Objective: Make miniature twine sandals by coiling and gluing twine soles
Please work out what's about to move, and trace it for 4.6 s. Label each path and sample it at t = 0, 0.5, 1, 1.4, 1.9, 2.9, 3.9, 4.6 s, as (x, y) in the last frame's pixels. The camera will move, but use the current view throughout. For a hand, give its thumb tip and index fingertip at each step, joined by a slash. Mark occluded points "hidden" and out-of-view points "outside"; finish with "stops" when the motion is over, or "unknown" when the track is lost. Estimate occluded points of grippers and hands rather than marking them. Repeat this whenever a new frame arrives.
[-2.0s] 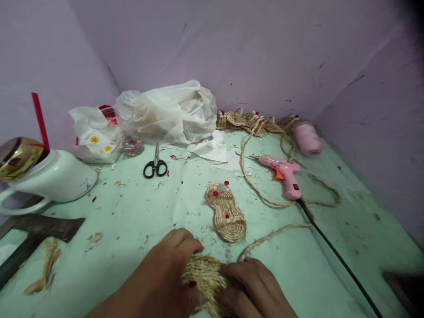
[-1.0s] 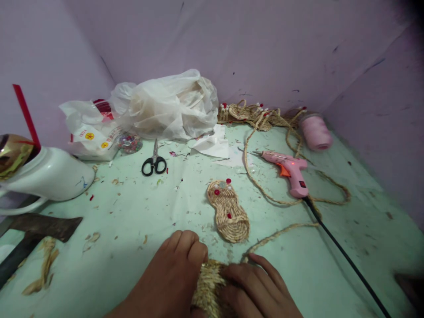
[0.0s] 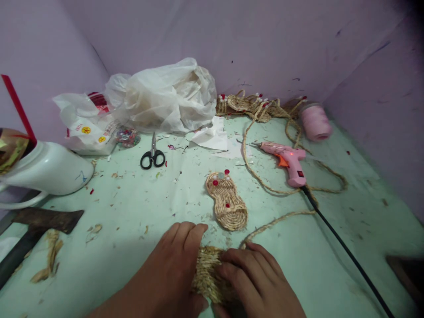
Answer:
oval coiled twine sole: (208, 274) (210, 274) (211, 275) (211, 275) (212, 275) (211, 279) stops
left hand: (186, 295)/(206, 235) (190, 291)/(204, 260) (195, 290)/(207, 264) (194, 293)/(208, 266) (202, 291)/(210, 268) (200, 295)/(204, 268) (197, 295)/(202, 274) (199, 295)/(202, 274)
right hand: (216, 287)/(217, 272) (222, 286)/(219, 273) (222, 284)/(220, 273) (225, 285)/(222, 275) (227, 287)/(221, 272) (216, 309)/(211, 310) (214, 309)/(203, 310) (214, 313)/(203, 311)

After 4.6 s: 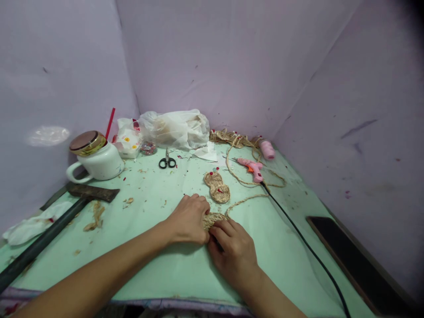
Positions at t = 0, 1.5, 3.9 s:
oval coiled twine sole: (212, 222) (206, 224) (256, 234)
left hand: (204, 232)/(206, 221) (193, 225)/(198, 217) unknown
right hand: (214, 233)/(207, 237) (214, 234)/(213, 217) (261, 221)/(250, 219)

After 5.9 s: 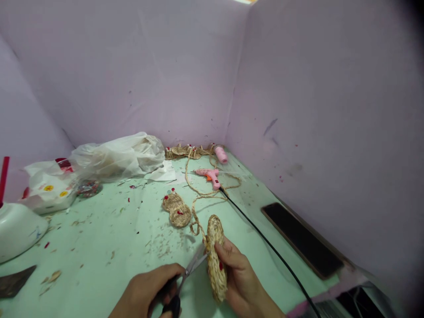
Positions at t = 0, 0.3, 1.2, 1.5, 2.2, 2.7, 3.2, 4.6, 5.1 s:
oval coiled twine sole: (216, 258) (211, 263) (204, 271) (205, 272) (200, 276) (200, 276) (203, 270) (175, 288) (174, 275)
black-handled scissors: hidden (179, 283) (174, 283) (174, 284) (175, 285) (175, 282) (123, 219) (105, 234) (105, 234)
right hand: (214, 244)/(204, 224) (210, 251)/(201, 236) (190, 277)/(196, 243) (191, 278)/(197, 247) (187, 282)/(193, 248) (189, 282)/(192, 249) (191, 276)/(196, 249) (183, 283)/(185, 273) (208, 251)/(205, 251)

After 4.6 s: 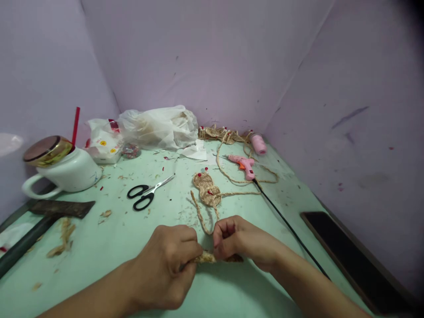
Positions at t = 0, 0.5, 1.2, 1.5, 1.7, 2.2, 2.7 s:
oval coiled twine sole: (209, 257) (207, 246) (206, 232) (205, 234) (205, 234) (202, 240) (205, 240)
left hand: (191, 261)/(198, 271) (191, 250)/(194, 263) (193, 238)/(191, 247) (193, 239)/(193, 248) (196, 238)/(193, 247) (195, 243)/(195, 255) (194, 247)/(196, 258)
right hand: (217, 256)/(219, 248) (237, 235)/(235, 234) (229, 213)/(235, 219) (246, 201)/(252, 225) (241, 209)/(242, 214) (215, 241)/(210, 240) (218, 231)/(214, 229)

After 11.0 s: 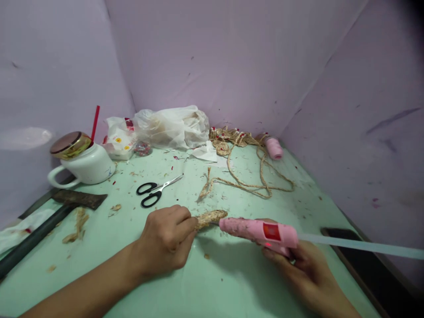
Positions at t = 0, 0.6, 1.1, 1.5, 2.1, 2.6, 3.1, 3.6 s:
oval coiled twine sole: (204, 220) (200, 210) (215, 208) (223, 221) (225, 233) (229, 234) (228, 235) (228, 238)
pink hot glue gun: (264, 233) (266, 196) (267, 175) stops
left hand: (193, 227)/(199, 229) (186, 220)/(195, 217) (184, 223)/(203, 205) (207, 225)/(209, 215) (212, 237)/(209, 243) (215, 238)/(217, 243) (217, 237)/(218, 244) (216, 242)/(221, 248)

